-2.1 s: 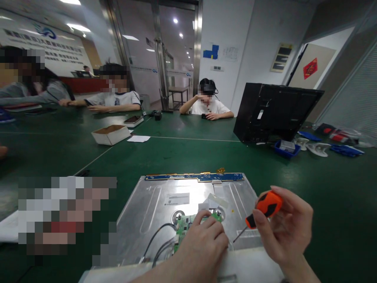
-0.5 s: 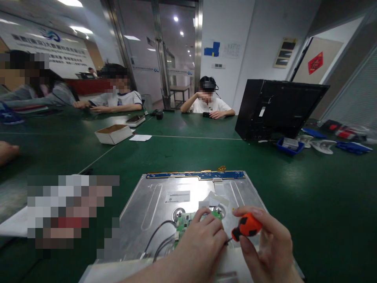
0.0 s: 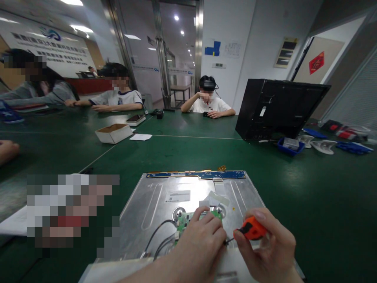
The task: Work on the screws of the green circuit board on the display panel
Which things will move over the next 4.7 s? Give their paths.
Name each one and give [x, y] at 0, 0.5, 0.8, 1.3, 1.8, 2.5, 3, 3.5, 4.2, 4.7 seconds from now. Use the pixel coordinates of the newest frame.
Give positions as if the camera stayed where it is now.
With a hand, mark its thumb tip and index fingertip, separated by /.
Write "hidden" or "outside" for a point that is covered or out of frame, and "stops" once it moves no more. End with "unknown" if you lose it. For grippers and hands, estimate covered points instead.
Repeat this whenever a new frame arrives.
right hand: [239, 229]/[249, 217] [239, 236]/[246, 215] [239, 230]/[248, 216] [242, 239]/[248, 215] [241, 230]/[246, 217] [242, 236]/[249, 216] [240, 233]/[248, 217] [242, 236]/[245, 214] [243, 237]/[246, 213] [240, 233]/[246, 214]

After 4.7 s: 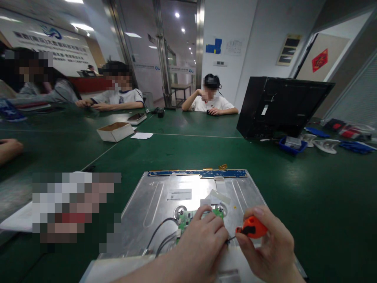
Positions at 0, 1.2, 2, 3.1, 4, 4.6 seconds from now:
right hand: [242, 232]/[248, 213] [248, 236]/[250, 212] [250, 239]/[248, 210] [246, 231]/[250, 210] [244, 229]/[249, 209] [250, 235]/[249, 209]

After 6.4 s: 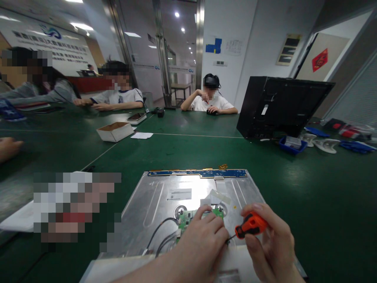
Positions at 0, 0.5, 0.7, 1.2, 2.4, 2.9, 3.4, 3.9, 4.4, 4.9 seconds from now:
right hand: [246, 238]/[248, 212] [244, 231]/[251, 212] [244, 225]/[246, 211] [250, 235]/[249, 212] [247, 232]/[250, 211] [246, 234]/[248, 211] [244, 226]/[249, 208] [245, 230]/[247, 207] [244, 229]/[251, 206] [244, 227]/[249, 200]

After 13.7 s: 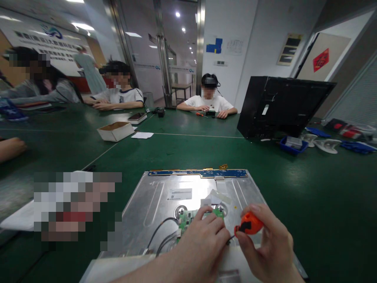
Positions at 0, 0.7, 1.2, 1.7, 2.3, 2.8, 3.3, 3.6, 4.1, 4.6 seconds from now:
orange and black screwdriver: [247, 226] [251, 228] [249, 224] [247, 223] [251, 227] [245, 217] [249, 223] [244, 219] [249, 223] [253, 227]
right hand: [243, 232]/[249, 209] [243, 227]/[249, 209] [244, 232]/[247, 209] [240, 226]/[254, 212] [241, 226]/[257, 214] [248, 226]/[252, 200] [244, 221]/[251, 213] [247, 223]/[247, 207] [244, 222]/[253, 212] [245, 227]/[260, 215]

